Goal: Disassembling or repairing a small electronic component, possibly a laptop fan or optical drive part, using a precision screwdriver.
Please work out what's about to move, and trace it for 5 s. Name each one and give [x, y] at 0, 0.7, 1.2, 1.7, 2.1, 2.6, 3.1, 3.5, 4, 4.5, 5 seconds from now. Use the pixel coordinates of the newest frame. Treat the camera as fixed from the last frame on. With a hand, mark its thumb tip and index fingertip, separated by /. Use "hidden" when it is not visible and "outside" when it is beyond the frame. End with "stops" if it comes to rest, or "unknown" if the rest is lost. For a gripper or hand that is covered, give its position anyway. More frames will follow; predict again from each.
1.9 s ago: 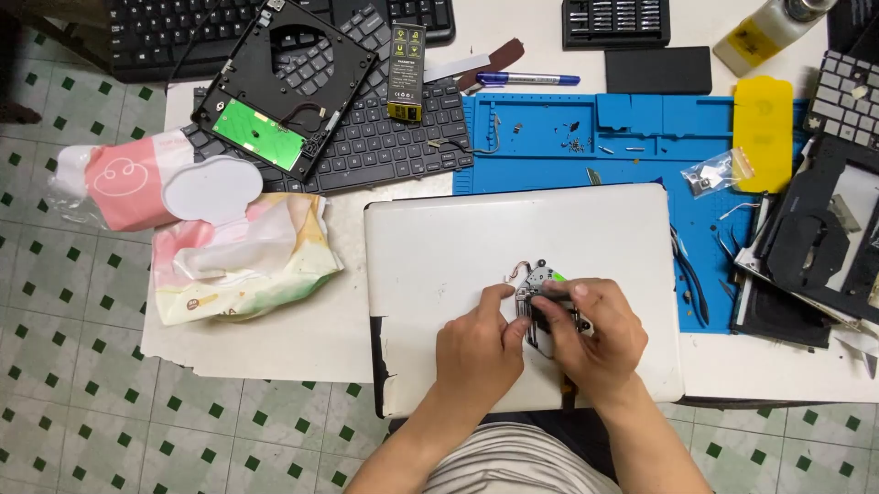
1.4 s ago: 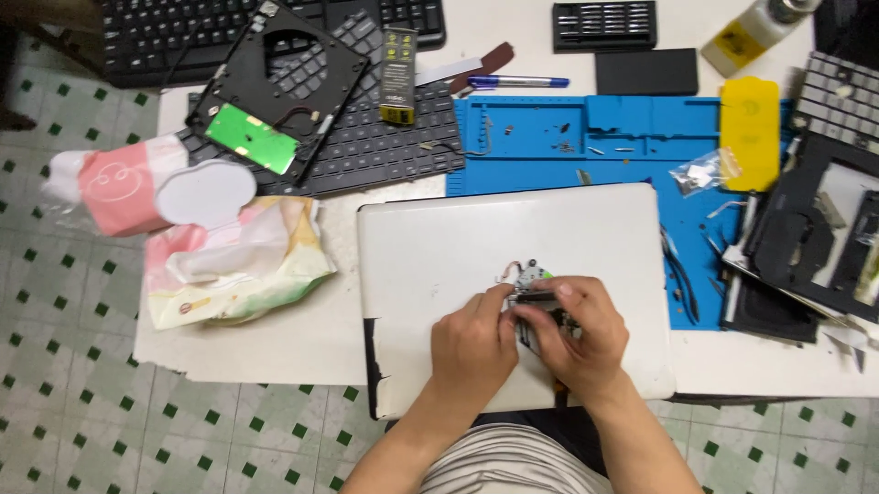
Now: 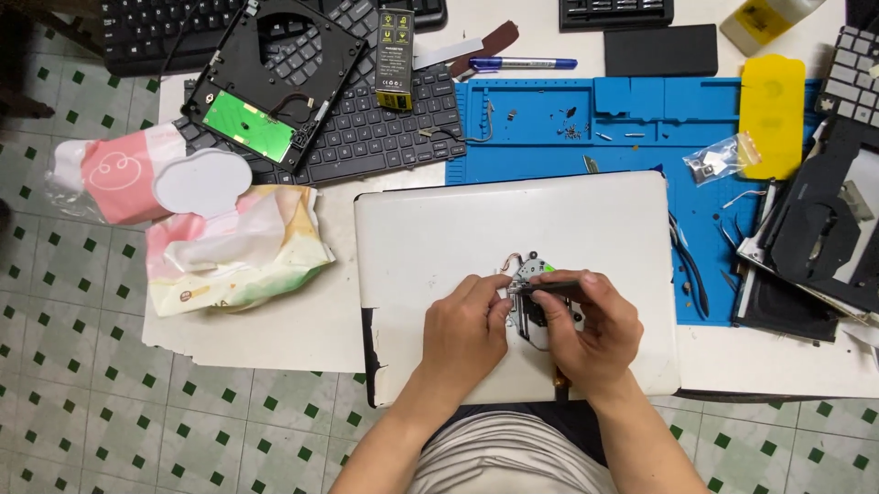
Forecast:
black precision screwdriver: [556, 287] [600, 294] [695, 312] [663, 305] [584, 298] [543, 288] [530, 285] [514, 279] [519, 280] [511, 282] [504, 283]
left hand: [505, 298]/[509, 282] [514, 294]/[515, 290] [462, 258]/[461, 254] [435, 261]/[456, 250] [500, 305]/[490, 297] [511, 305]/[499, 291] [509, 305]/[500, 290] [501, 306]/[496, 301] [512, 303]/[497, 295] [506, 304]/[498, 294] [491, 305]/[492, 307]
right hand: [540, 294]/[587, 271] [583, 300]/[655, 286] [678, 311]/[766, 313] [647, 305]/[725, 302] [570, 309]/[631, 293] [536, 299]/[574, 287] [528, 296]/[550, 283] [509, 290]/[520, 267] [519, 283]/[530, 274] [519, 281]/[514, 275] [494, 295]/[509, 276]

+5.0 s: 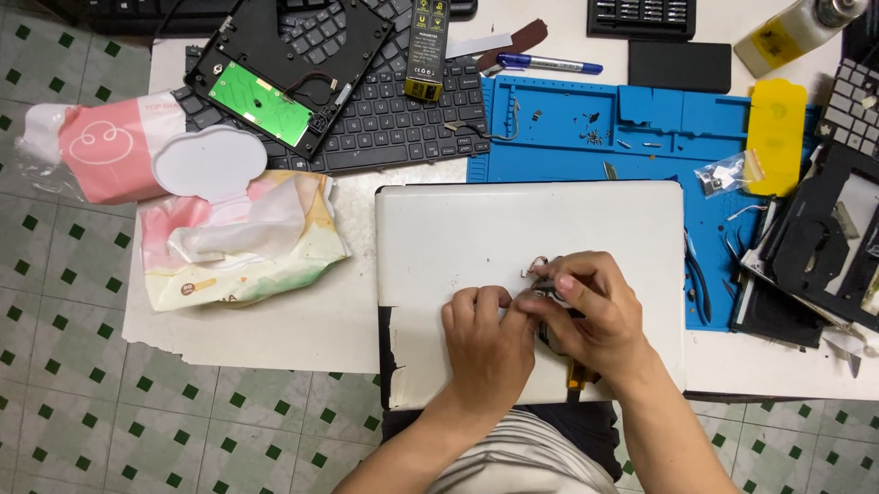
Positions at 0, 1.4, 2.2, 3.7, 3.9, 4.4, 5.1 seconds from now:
black precision screwdriver: [548, 285] [552, 291] [574, 296] [634, 296] [631, 296] [625, 290] [617, 289]
left hand: [520, 306]/[523, 308] [537, 310]/[529, 289] [537, 310]/[529, 294] [568, 301]/[572, 293] [568, 302]/[572, 292] [570, 298]/[573, 296] [572, 294]/[571, 296]
right hand: [529, 296]/[564, 280] [562, 294]/[572, 294] [578, 300]/[610, 294] [608, 302]/[707, 297] [606, 300]/[697, 293] [601, 299]/[688, 285] [593, 294]/[675, 284]

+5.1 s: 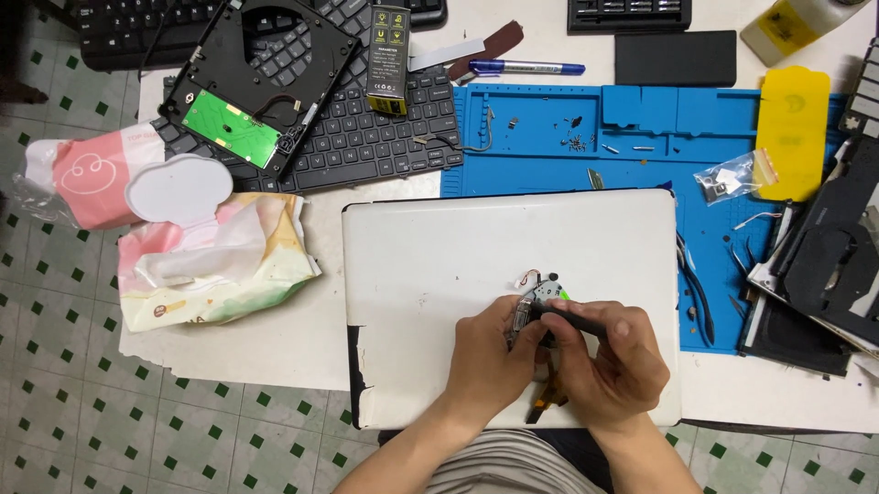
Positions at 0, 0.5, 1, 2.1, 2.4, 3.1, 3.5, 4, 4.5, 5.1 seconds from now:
black precision screwdriver: [573, 320] [570, 318] [569, 304] [556, 303] [566, 302] [558, 301] [572, 326] stops
right hand: [557, 321]/[624, 321] [564, 318]/[610, 313] [550, 308]/[607, 289] [545, 307]/[591, 282] [550, 305]/[597, 284] [555, 312]/[587, 278] [564, 325]/[605, 313] [567, 330]/[616, 321] [564, 327]/[607, 318] [560, 327]/[602, 328]

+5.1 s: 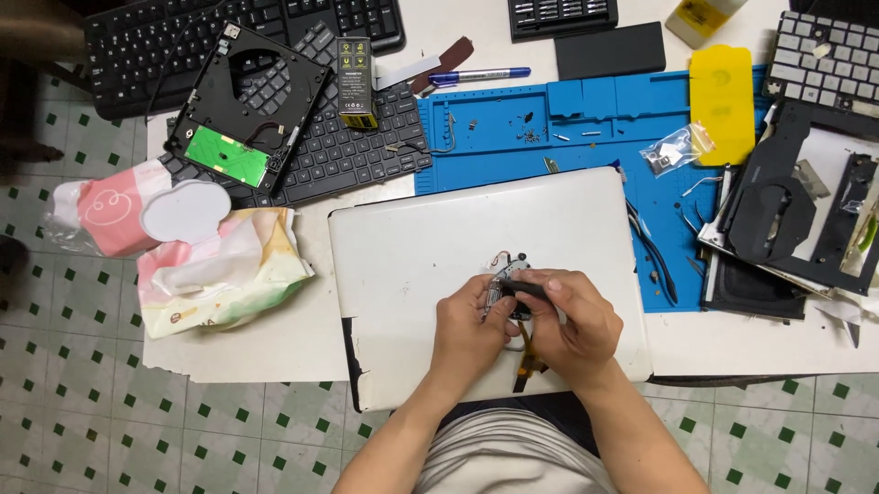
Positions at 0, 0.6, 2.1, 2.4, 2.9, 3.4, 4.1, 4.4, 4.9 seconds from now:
metal optical drive mechanism with orange ribbon cable: [511, 295] [509, 296] [508, 295] [507, 295] [508, 295] [511, 296] [519, 299] [524, 307] [536, 321]
black precision screwdriver: [529, 288] [516, 284] [515, 279] [524, 282] [525, 287] [547, 277] [589, 279] [604, 296] [613, 322]
left hand: [510, 297]/[511, 286] [509, 294]/[511, 287] [510, 295]/[510, 287] [506, 298]/[510, 285] [511, 297]/[511, 283] [510, 299]/[510, 286] [511, 305]/[511, 288] [516, 316]/[507, 295] [530, 332]/[512, 315]
right hand: [518, 290]/[546, 281] [504, 291]/[537, 278] [508, 289]/[541, 265] [520, 284]/[545, 272] [524, 291]/[547, 276] [544, 284]/[586, 259] [586, 283]/[640, 242] [611, 300]/[661, 256] [605, 319]/[681, 310]

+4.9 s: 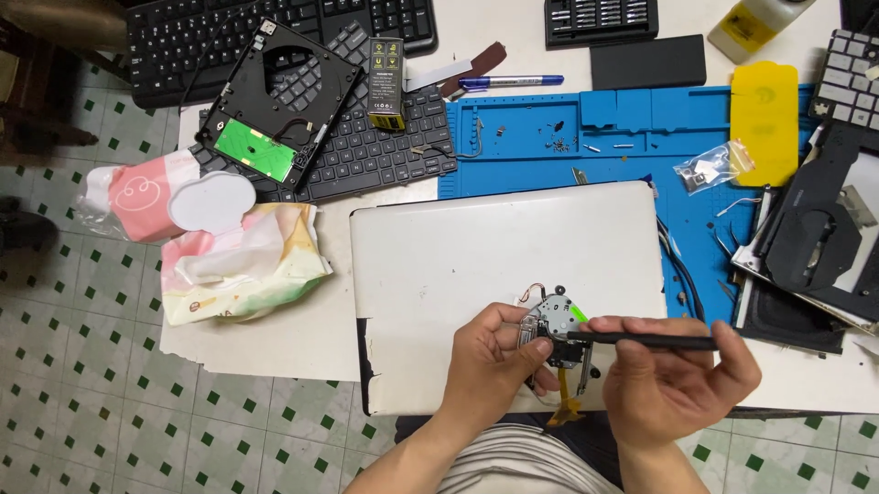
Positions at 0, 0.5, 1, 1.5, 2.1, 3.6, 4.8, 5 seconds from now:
metal optical drive mechanism with orange ribbon cable: [556, 333] [553, 333] [551, 334] [549, 332] [552, 337] [547, 334] [540, 325] [541, 326]
black precision screwdriver: [640, 340] [618, 348] [609, 346] [606, 345] [600, 358] [581, 350] [558, 306] [554, 307]
left hand: [549, 344]/[531, 326] [544, 344]/[529, 328] [544, 344]/[528, 333] [543, 342]/[527, 334] [545, 346]/[531, 337] [544, 344]/[532, 337] [538, 329]/[531, 327] [538, 331]/[532, 328]
right hand: [631, 337]/[715, 333] [609, 343]/[693, 362] [600, 343]/[678, 357] [594, 344]/[673, 360] [584, 352]/[665, 378] [566, 347]/[639, 359] [547, 313]/[584, 293] [553, 310]/[580, 292]

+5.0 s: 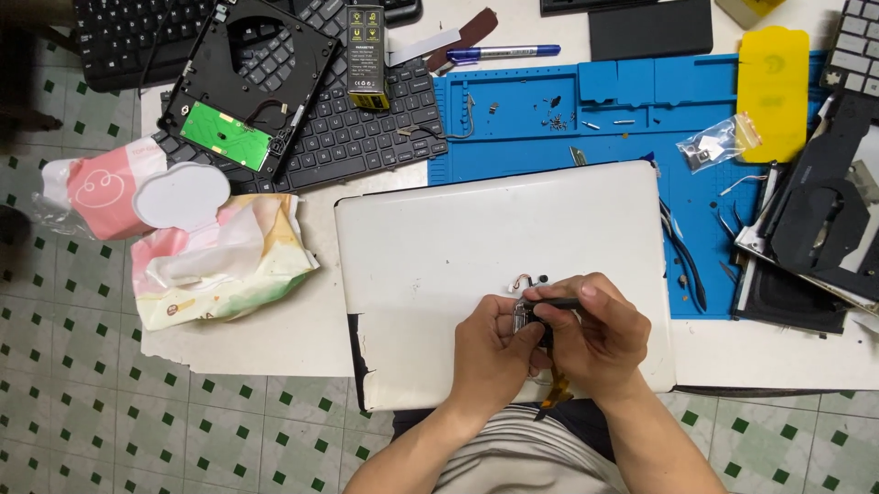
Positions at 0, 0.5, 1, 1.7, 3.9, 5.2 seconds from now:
black precision screwdriver: [555, 303] [556, 297] [556, 303] [551, 295] hidden [593, 371]
left hand: [537, 323]/[531, 320] [538, 325]/[529, 322] [538, 322]/[531, 320] [537, 324]/[529, 317] [521, 302]/[490, 292] [455, 289]/[458, 289]
right hand: [554, 304]/[584, 289] [562, 300]/[578, 280] [537, 306]/[588, 283] [536, 295]/[567, 274] unknown

